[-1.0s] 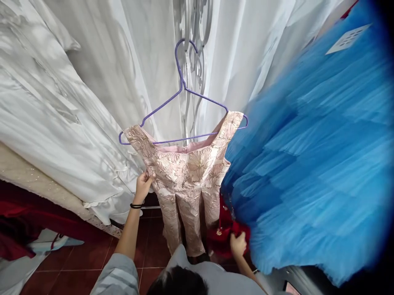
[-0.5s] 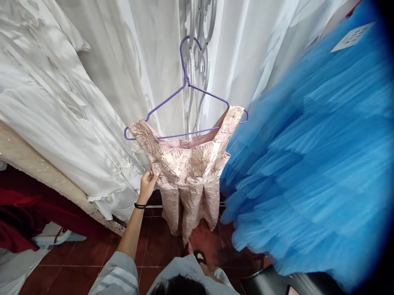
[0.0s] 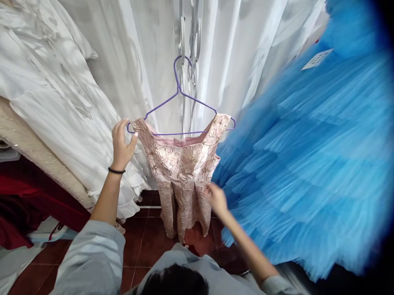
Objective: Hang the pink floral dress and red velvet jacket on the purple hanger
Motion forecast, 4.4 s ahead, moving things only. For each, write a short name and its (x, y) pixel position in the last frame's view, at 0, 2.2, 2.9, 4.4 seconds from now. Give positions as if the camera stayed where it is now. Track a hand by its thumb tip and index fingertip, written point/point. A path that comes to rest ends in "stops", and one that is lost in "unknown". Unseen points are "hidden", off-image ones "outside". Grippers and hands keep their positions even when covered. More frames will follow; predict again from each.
pink floral dress: (183, 176) (185, 201) (183, 185) (169, 171)
left hand: (138, 134)/(130, 120) (152, 173)/(151, 174) (129, 138)/(127, 136) (133, 111)/(126, 115)
right hand: (215, 169)/(214, 168) (217, 179)/(215, 174) (209, 139)/(210, 141) (207, 115)/(211, 117)

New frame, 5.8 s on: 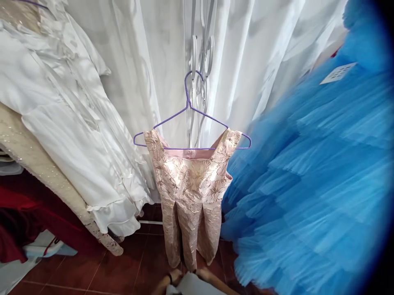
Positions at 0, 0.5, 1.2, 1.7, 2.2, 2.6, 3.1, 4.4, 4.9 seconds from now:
red velvet jacket: hidden hidden (165, 212) (160, 216) (167, 223) (133, 214) (126, 166) (145, 162) (141, 163)

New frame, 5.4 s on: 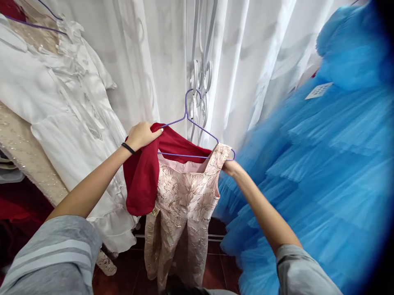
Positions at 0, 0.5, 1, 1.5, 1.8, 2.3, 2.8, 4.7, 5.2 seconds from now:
pink floral dress: (182, 209) (182, 209) (182, 209) (182, 209) (180, 215) (205, 210) (217, 208) (194, 215) (191, 202)
red velvet jacket: (148, 168) (161, 171) (191, 149) (186, 153) (184, 144) (194, 147) (202, 159) hidden hidden
purple hanger: (186, 117) (188, 117) (190, 118) (191, 118) (185, 104) (190, 108) (212, 108) (202, 116) (202, 116)
left hand: (162, 130)/(153, 135) (166, 131)/(158, 136) (168, 132)/(159, 140) (168, 132)/(159, 140) (160, 123)/(151, 132) (170, 135)/(162, 146) (194, 132)/(186, 138) unknown
right hand: (213, 149)/(206, 157) (236, 154)/(230, 148) (258, 141)/(251, 138) (217, 134)/(223, 134) (217, 124)/(226, 132) (227, 115)/(235, 123) (239, 122)/(244, 130) unknown

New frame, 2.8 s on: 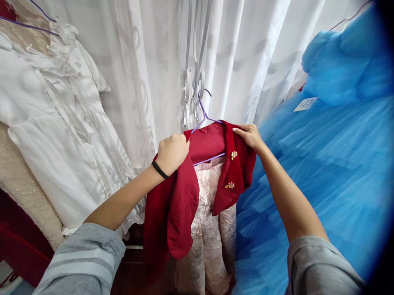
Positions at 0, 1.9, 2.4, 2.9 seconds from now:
pink floral dress: (207, 221) (186, 225) (183, 212) (189, 213)
red velvet jacket: (194, 168) hidden hidden outside
purple hanger: (205, 117) (195, 124) stops

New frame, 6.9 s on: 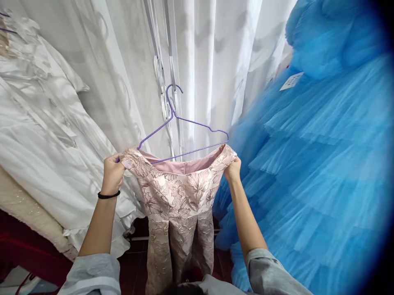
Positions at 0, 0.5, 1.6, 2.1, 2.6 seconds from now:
pink floral dress: (180, 209) (195, 194) (183, 201) stops
red velvet jacket: (196, 275) (196, 275) (196, 275) (191, 268) (187, 261)
right hand: (222, 153)/(222, 148) (221, 126)/(225, 129) unknown

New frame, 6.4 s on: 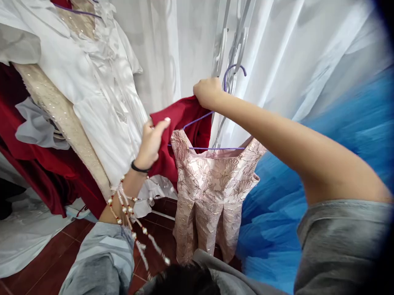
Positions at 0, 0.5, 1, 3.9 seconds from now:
red velvet jacket: (179, 131) (182, 165) (185, 164) (188, 148)
purple hanger: (215, 112) (228, 90) (229, 104) (223, 102)
left hand: (169, 120)/(167, 121) (213, 171)/(211, 159) (163, 215)/(162, 221) (188, 118)/(180, 127)

